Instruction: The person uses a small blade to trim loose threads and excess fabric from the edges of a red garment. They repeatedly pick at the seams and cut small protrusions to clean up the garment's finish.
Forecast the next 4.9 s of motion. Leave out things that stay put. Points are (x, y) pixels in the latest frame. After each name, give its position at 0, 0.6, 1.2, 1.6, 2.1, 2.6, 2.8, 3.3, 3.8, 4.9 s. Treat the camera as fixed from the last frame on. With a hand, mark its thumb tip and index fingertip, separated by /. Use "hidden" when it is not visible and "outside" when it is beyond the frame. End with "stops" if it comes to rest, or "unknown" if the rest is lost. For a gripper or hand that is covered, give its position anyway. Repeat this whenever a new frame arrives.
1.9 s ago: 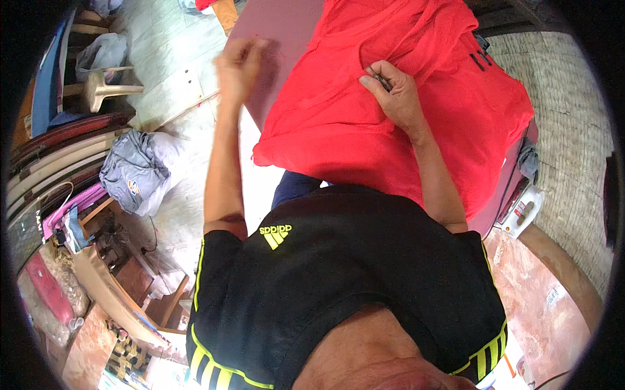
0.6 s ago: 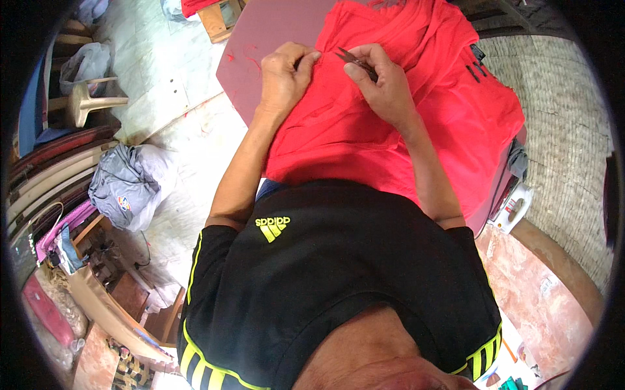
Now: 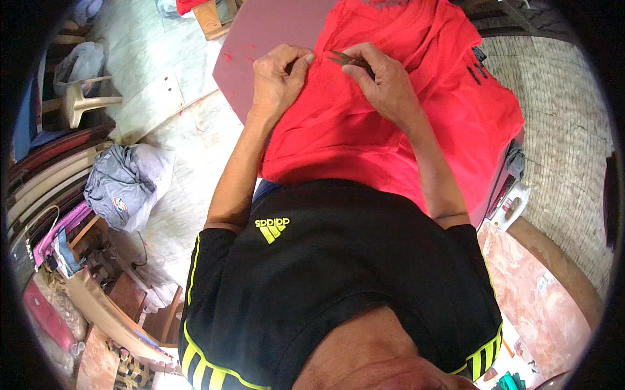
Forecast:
small metal thread snips: (350, 61) (336, 60) (339, 63) (333, 63) (337, 63) (329, 67) (321, 66) (319, 67) (344, 55) (327, 73)
left hand: (312, 57)/(311, 54) (293, 55)/(294, 53) (305, 62)/(305, 57) (293, 56)/(289, 49) (303, 64)/(303, 60) (298, 63)/(297, 63) (299, 63)/(298, 61) (297, 64)/(296, 62) (313, 67)/(312, 56) (291, 65)/(289, 62)
right hand: (344, 67)/(347, 55) (336, 63)/(340, 58) (337, 68)/(339, 58) (334, 66)/(338, 57) (335, 69)/(338, 60) (328, 73)/(333, 62) (320, 73)/(327, 62) (321, 74)/(326, 65) (345, 61)/(343, 54) (325, 79)/(333, 70)

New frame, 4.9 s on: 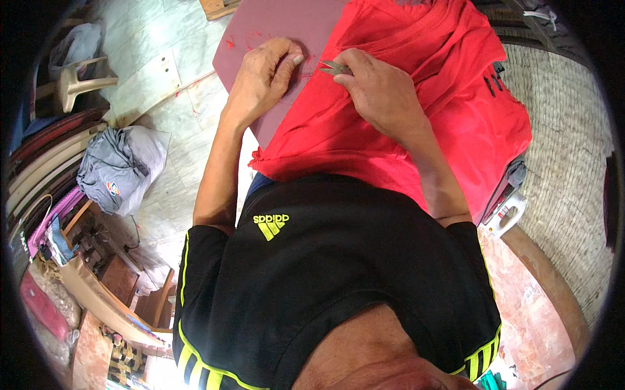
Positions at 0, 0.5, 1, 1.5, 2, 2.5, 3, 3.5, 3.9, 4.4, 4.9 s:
small metal thread snips: (339, 69) (349, 69) (329, 74) (324, 76) (354, 64) (347, 65) (344, 56) (374, 60) (381, 61) (381, 60) (409, 67)
left hand: (300, 58)/(297, 54) (301, 70)/(307, 64) (296, 76)/(297, 71) (293, 77)/(295, 68) (278, 70)/(280, 38) (293, 50)/(295, 48) (293, 48)/(294, 48) (256, 64)/(255, 58) (177, 72)/(168, 59) (180, 69)/(176, 59) (272, 68)/(262, 54)
right hand: (336, 76)/(345, 67) (343, 76)/(347, 64) (332, 82)/(338, 72) (328, 78)/(332, 70) (353, 70)/(352, 62) (345, 71)/(349, 58) (341, 64)/(351, 56) (366, 64)/(368, 52) (369, 61)/(374, 49) (369, 60)/(374, 46) (392, 62)/(396, 49)

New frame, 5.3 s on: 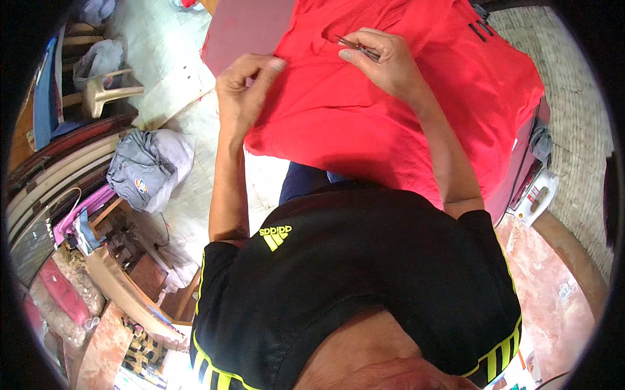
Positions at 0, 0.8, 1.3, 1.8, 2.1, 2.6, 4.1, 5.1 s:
red T-shirt: (398, 78) (404, 92) (403, 88) (402, 88) (402, 88) (404, 89) (399, 92) (399, 96)
small metal thread snips: (359, 48) (376, 34) (361, 49) (356, 53) (349, 51) (352, 53) (340, 90) (353, 68)
left hand: (280, 68)/(276, 65) (338, 54)/(346, 44) (337, 59)/(335, 52) (336, 57)/(336, 52) (339, 60)/(339, 52) (339, 63)/(341, 53) (296, 57)/(307, 51) (315, 66)/(316, 60)
right hand: (340, 55)/(341, 46) (357, 46)/(353, 36) (346, 48)/(347, 49) (361, 55)/(353, 51) (351, 55)/(345, 51) (355, 55)/(353, 54) (348, 89)/(339, 77) (342, 80)/(349, 61)

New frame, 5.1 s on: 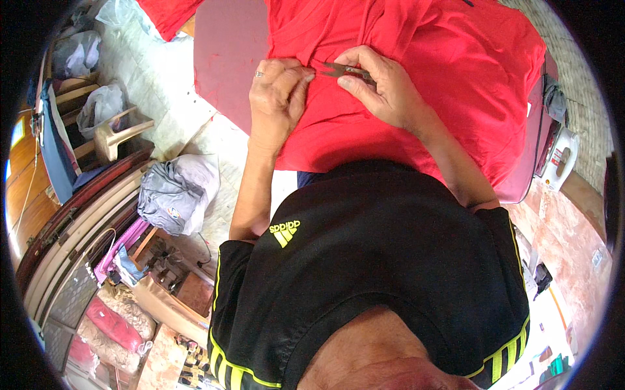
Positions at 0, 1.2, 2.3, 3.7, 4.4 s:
small metal thread snips: (346, 71) (329, 67) (331, 58) (363, 29) (343, 53)
left hand: (308, 76)/(307, 71) (301, 56)/(301, 52) (304, 61)/(298, 44) (326, 66)/(323, 58) (325, 68)/(323, 57)
right hand: (338, 86)/(340, 65) (331, 77)/(337, 66) (316, 62)/(324, 57) (340, 44)/(340, 51) (347, 63)/(344, 55)

